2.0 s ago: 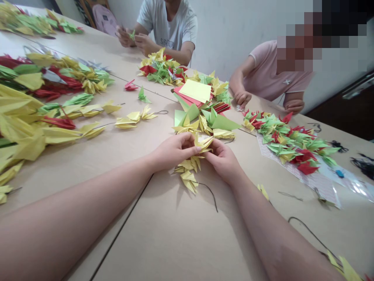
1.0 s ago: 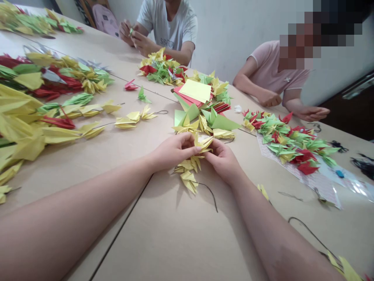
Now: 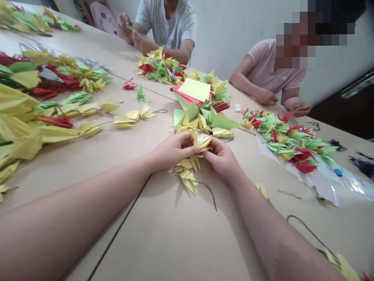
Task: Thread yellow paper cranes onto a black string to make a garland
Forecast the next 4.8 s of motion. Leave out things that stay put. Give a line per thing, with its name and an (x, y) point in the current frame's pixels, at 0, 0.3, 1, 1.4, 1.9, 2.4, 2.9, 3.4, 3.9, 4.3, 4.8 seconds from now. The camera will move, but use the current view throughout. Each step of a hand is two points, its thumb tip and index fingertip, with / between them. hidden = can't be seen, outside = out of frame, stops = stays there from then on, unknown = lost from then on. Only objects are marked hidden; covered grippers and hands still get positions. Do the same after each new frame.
left hand: (203, 148)/(197, 149) (203, 148)/(197, 149) (203, 148)/(196, 150) (203, 148)/(198, 149) (202, 147)/(198, 148) (201, 144)/(201, 145) (199, 145)/(195, 144) (199, 152)/(189, 148) (194, 143)/(184, 142) (190, 139)/(184, 134) (193, 136)/(192, 136)
right hand: (199, 150)/(195, 140) (199, 150)/(196, 141) (199, 150)/(195, 141) (199, 151)/(195, 141) (199, 151)/(196, 141) (200, 151)/(202, 148) (202, 150)/(205, 148) (196, 152)/(201, 151) (201, 150)/(202, 147) (204, 146)/(205, 143) (203, 145)/(203, 143)

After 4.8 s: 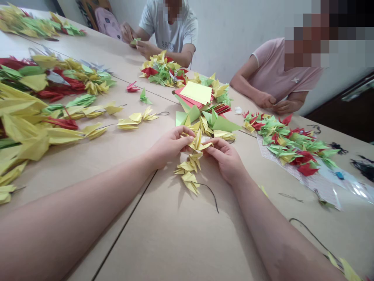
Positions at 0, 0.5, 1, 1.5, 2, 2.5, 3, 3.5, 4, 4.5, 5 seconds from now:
left hand: (196, 139)/(194, 138) (196, 138)/(194, 137) (198, 140)/(196, 141) (199, 146)/(198, 146) (198, 148)/(198, 147) (198, 149)/(198, 149) (197, 150)/(199, 150) (198, 149)/(197, 149) (195, 144)/(196, 141) (199, 144)/(192, 143) (195, 144)/(195, 139)

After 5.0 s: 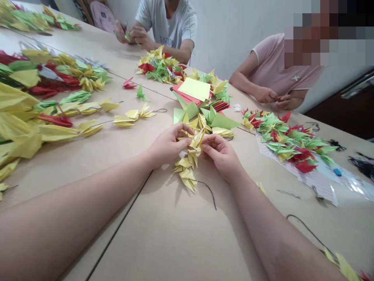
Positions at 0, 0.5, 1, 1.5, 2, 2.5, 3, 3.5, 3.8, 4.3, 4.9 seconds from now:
yellow paper crane garland on black string: (191, 158) (190, 158) (189, 159) (189, 158) (184, 156) (184, 158) (184, 162) (186, 176) (193, 179) (187, 175) (189, 172)
left hand: (192, 141)/(193, 136) (196, 137)/(193, 136) (198, 146)/(197, 146) (197, 141)/(193, 146) (197, 135)/(192, 141) (198, 140)/(197, 143) (192, 134)/(192, 136) (189, 212)/(180, 174) (197, 166)/(192, 164) (198, 148)/(194, 147) (191, 146)/(187, 146)
right hand: (200, 145)/(203, 144) (203, 145)/(205, 139) (211, 138)/(212, 139) (214, 137)/(215, 141) (220, 134)/(220, 138) (212, 138)/(214, 140) (204, 144)/(205, 144) (199, 158)/(198, 160) (202, 159)/(202, 160) (202, 151)/(202, 152) (209, 150)/(205, 147)

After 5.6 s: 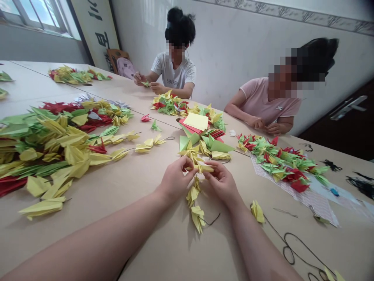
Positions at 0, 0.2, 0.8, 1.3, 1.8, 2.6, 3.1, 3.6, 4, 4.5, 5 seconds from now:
left hand: (195, 167)/(192, 169) (196, 167)/(196, 165) (198, 171)/(198, 160) (198, 169)/(199, 166) (198, 169)/(201, 161) (200, 169)/(198, 169) (199, 164)/(196, 170) (197, 163)/(195, 167) (201, 167)/(198, 167) (200, 170)/(200, 164) (201, 167)/(196, 167)
right hand: (204, 171)/(203, 163) (206, 169)/(205, 169) (204, 171)/(208, 161) (204, 170)/(203, 171) (203, 170)/(206, 169) (203, 170)/(201, 160) (203, 173)/(203, 172) (202, 173)/(203, 178) (201, 172)/(203, 172) stops

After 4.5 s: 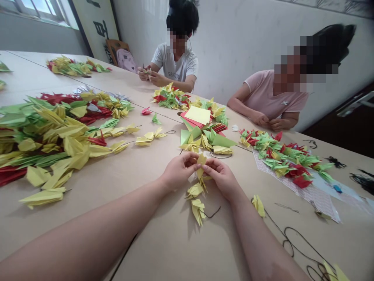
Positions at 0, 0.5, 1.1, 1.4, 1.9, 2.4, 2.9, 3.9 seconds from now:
left hand: (201, 165)/(201, 159) (202, 162)/(197, 162) (204, 165)/(199, 163) (204, 166)/(200, 164) (205, 168)/(201, 167) stops
right hand: (203, 166)/(204, 166) (203, 167)/(206, 166) (208, 160)/(206, 167) stops

